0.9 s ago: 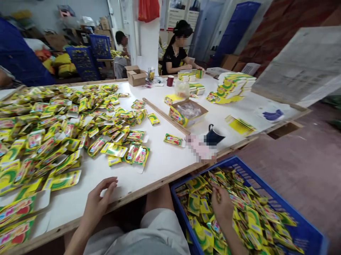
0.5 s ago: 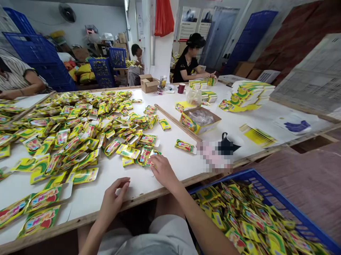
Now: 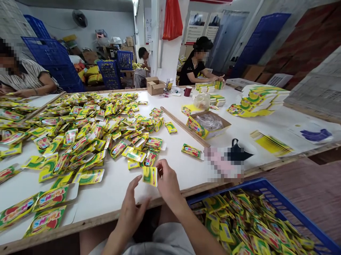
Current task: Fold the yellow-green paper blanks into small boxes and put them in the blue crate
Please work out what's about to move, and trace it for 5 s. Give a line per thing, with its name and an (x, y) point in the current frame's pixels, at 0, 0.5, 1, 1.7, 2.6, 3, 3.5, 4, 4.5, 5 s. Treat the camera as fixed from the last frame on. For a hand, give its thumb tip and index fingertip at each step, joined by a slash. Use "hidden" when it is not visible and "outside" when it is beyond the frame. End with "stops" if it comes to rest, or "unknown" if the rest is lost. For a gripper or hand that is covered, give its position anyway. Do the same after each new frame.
yellow-green paper box: (150, 176) (146, 187) (145, 187) (144, 189) hidden hidden hidden hidden hidden hidden
yellow-green paper box: (134, 154) (134, 154) (134, 154) (134, 154) (132, 149) (141, 189) (137, 191) (136, 193) (136, 194) hidden
right hand: (156, 169)/(153, 167) (154, 182)/(151, 175) (150, 177)/(148, 173) (148, 178)/(146, 178) (170, 187)/(167, 188) (149, 184)/(148, 177) (143, 180)/(139, 180) (140, 181)/(136, 183) (140, 184)/(136, 185) (195, 191)/(196, 195)

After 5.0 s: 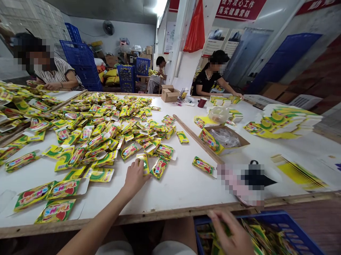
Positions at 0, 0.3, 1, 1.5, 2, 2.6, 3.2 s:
yellow-green paper box: (143, 164) (140, 165) (151, 194) (149, 195) (150, 199) (167, 198) hidden
left hand: (148, 173)/(146, 167) (139, 173)/(138, 168) (147, 191)/(146, 180) (145, 187)/(145, 178) (148, 188)/(149, 185) (148, 189)/(150, 181) (163, 173)/(162, 160)
right hand: (211, 213)/(210, 217) (167, 200)/(165, 203) (156, 191)/(155, 180) (155, 182)/(153, 177) (154, 186)/(152, 186) (176, 192)/(172, 193) (207, 226)/(205, 224)

